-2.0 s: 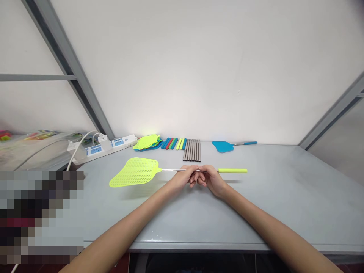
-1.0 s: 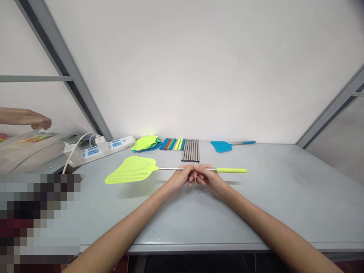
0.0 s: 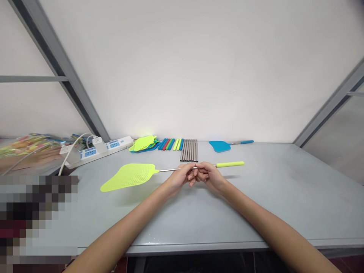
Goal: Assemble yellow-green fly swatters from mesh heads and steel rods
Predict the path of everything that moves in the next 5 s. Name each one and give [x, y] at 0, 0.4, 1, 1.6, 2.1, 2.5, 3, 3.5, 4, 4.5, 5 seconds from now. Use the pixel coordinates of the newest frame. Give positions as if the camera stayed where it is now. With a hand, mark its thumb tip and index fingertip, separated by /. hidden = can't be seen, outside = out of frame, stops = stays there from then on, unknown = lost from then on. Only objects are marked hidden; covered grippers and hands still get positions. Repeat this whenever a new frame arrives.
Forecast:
left hand: [195, 163]/[194, 177] [195, 160]/[188, 172] [192, 159]/[184, 170] [190, 159]/[182, 169] [186, 158]/[178, 168] [194, 162]/[187, 175] [198, 164]/[196, 180] [198, 164]/[200, 179] [197, 165]/[194, 179] [192, 166]/[189, 178] [193, 164]/[187, 171]
right hand: [197, 165]/[199, 176] [200, 161]/[212, 171] [202, 160]/[216, 168] [204, 158]/[217, 166] [203, 159]/[216, 167] [199, 163]/[210, 174] [197, 164]/[197, 179] [199, 161]/[199, 179] [199, 162]/[197, 179] [196, 164]/[201, 178] [197, 163]/[206, 173]

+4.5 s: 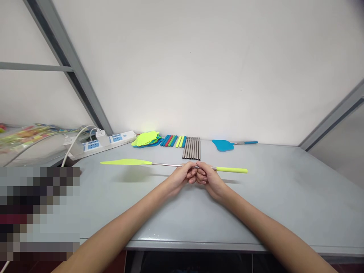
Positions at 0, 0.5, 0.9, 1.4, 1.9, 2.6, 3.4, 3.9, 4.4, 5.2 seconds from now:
yellow-green fly swatter with steel rod: [172, 165] [171, 163] [172, 161] [172, 159] [171, 159] [175, 165] [172, 167] [172, 167] [167, 168] [166, 168]
left hand: [195, 164]/[191, 175] [196, 162]/[189, 168] [195, 161]/[188, 166] [192, 159]/[185, 163] [190, 157]/[180, 165] [197, 164]/[193, 177] [197, 165]/[202, 179] stops
right hand: [198, 162]/[203, 176] [200, 161]/[209, 171] [202, 160]/[212, 169] [206, 157]/[217, 166] [206, 158]/[217, 168] [199, 164]/[202, 178] [198, 165]/[199, 182] stops

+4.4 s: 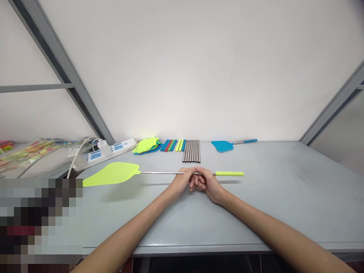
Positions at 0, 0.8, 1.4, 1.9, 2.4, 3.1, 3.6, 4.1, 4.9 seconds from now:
yellow-green fly swatter with steel rod: [167, 173] [166, 173] [166, 174] [168, 172] [171, 172] [178, 166] [179, 167] stops
left hand: [197, 168]/[201, 182] [196, 167]/[202, 183] [194, 164]/[202, 182] [193, 163]/[202, 180] [194, 165]/[198, 181] [190, 160]/[188, 174] [194, 164]/[194, 178] [194, 164]/[194, 178] [204, 177]/[205, 177]
right hand: [198, 167]/[199, 184] [198, 167]/[200, 184] [199, 166]/[200, 182] [199, 165]/[201, 181] [198, 167]/[203, 180] [201, 165]/[204, 178] stops

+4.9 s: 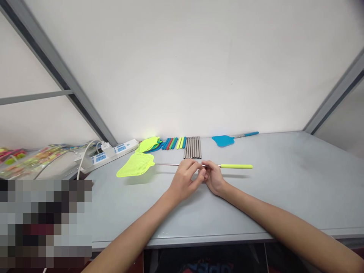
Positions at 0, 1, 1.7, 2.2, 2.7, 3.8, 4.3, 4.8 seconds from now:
yellow-green fly swatter with steel rod: [180, 165] [175, 163] [176, 160] [176, 159] [178, 158] [183, 157] [186, 157] [191, 159]
left hand: [203, 172]/[205, 172] [199, 167]/[196, 172] [198, 165]/[191, 166] [196, 164]/[187, 165] [191, 161]/[183, 164] [178, 152]/[175, 160] [178, 152]/[175, 160] [187, 157]/[183, 166]
right hand: [203, 162]/[207, 172] [200, 164]/[205, 171] [200, 163]/[206, 170] [200, 161]/[207, 169] [201, 160]/[208, 167] [209, 157]/[219, 164] [212, 156]/[221, 163] [215, 154]/[224, 163]

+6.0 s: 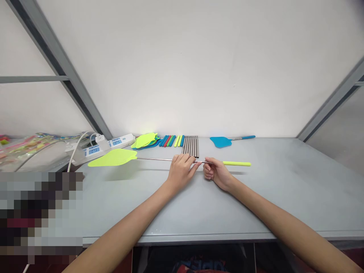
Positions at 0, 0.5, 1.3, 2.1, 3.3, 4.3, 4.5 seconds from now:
yellow-green fly swatter with steel rod: [172, 160] [171, 160] [170, 161] [172, 159] [175, 156] [178, 155] [178, 155]
left hand: [199, 164]/[195, 165] [200, 165]/[193, 165] [200, 165]/[192, 166] [199, 164]/[190, 166] [191, 161]/[178, 160] [187, 160]/[174, 160] [186, 160]/[173, 160]
right hand: [207, 158]/[212, 170] [208, 156]/[209, 171] [209, 155]/[209, 171] [205, 160]/[211, 170] [205, 158]/[214, 166] [208, 158]/[219, 165] [208, 158]/[220, 165]

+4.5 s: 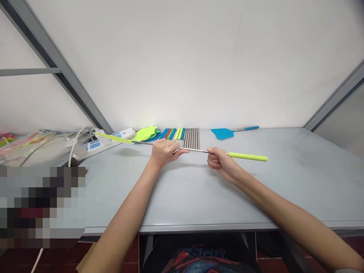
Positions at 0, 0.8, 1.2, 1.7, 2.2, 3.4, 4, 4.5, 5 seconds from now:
yellow-green fly swatter with steel rod: [178, 148] [169, 146] [169, 149] [171, 151] [169, 151] [170, 152] [171, 152] [173, 152] [174, 153]
left hand: [187, 152]/[173, 153] [201, 153]/[204, 148] [204, 156]/[205, 153] [203, 158]/[202, 155] [202, 156]/[202, 155] [203, 157]/[201, 157] [203, 157]/[200, 157] [202, 157]/[200, 159] [201, 157]/[201, 157]
right hand: [209, 150]/[221, 157] [214, 146]/[223, 159] [209, 150]/[218, 163] [207, 151]/[215, 164] [206, 151]/[212, 163] stops

